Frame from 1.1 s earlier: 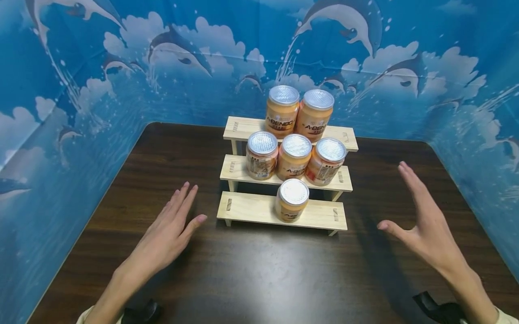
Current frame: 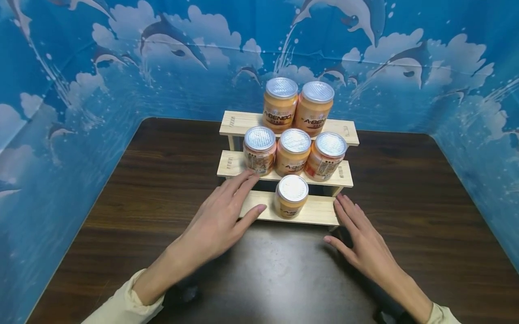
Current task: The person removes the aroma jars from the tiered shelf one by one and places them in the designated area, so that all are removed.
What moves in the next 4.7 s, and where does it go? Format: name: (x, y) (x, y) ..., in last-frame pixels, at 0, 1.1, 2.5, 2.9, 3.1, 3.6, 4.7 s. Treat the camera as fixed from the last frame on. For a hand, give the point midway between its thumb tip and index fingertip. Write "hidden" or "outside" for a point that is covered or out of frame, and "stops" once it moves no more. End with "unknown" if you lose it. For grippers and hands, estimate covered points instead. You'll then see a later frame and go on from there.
orange aroma jar with silver lid: (290, 197) (292, 195) (148, 164) (156, 162) stops
left hand: (256, 192) (288, 194) (141, 160) (147, 158) (147, 159) (147, 159) (261, 87)

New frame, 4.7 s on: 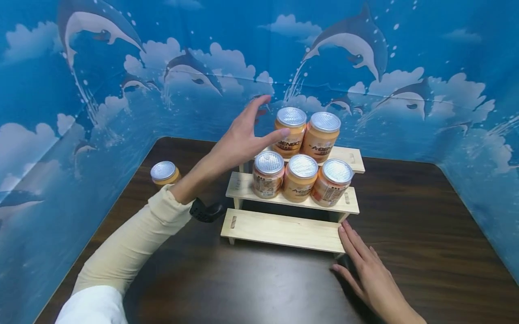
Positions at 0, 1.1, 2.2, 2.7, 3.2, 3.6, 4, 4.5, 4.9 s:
orange aroma jar with silver lid: (289, 131) (233, 112) (130, 196) (129, 198) (131, 198) (133, 198) (133, 197) (127, 194) (127, 194)
left hand: (271, 113) (233, 101) (123, 184) (122, 188) (124, 189) (125, 189) (123, 174) (240, 122) (311, 118)

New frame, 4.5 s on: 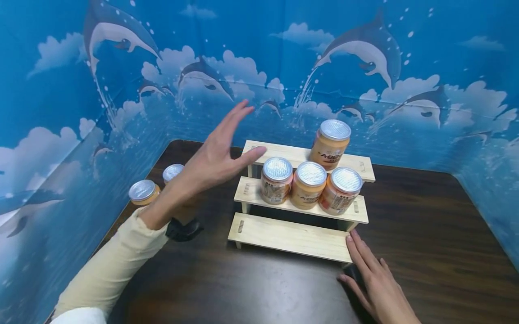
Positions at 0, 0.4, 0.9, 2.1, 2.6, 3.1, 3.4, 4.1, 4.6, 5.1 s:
orange aroma jar with silver lid: (330, 144) (330, 144) (332, 145) (180, 188) (179, 204) stops
left hand: (252, 128) (322, 125) (336, 134) (178, 178) (176, 195) (176, 195) (195, 178) (257, 159) (272, 173) (271, 174)

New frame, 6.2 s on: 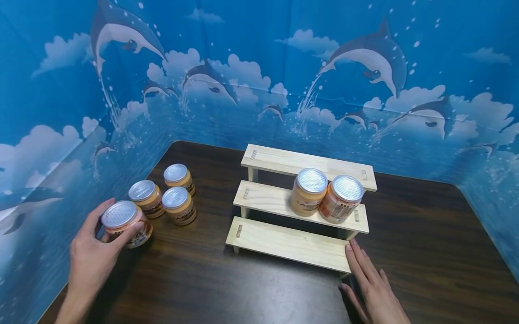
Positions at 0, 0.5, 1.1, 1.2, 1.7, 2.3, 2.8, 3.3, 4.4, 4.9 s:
orange aroma jar with silver lid: (309, 192) (309, 192) (309, 192) (309, 192) (309, 192) (308, 191) (290, 197) (179, 213) (163, 228) (165, 228)
left hand: (119, 209) (120, 213) (124, 212) (127, 205) (264, 178) (309, 185) (288, 190) (177, 204) (157, 221) (159, 222)

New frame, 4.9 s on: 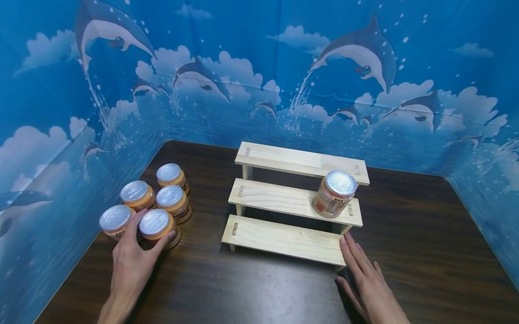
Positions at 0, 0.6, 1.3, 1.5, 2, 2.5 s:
pinkish-orange aroma jar with silver lid: (335, 193) (335, 193) (322, 191) (290, 193) (199, 215) (192, 222)
left hand: (153, 222) (266, 190) (322, 187) (290, 188) (194, 208) (187, 216)

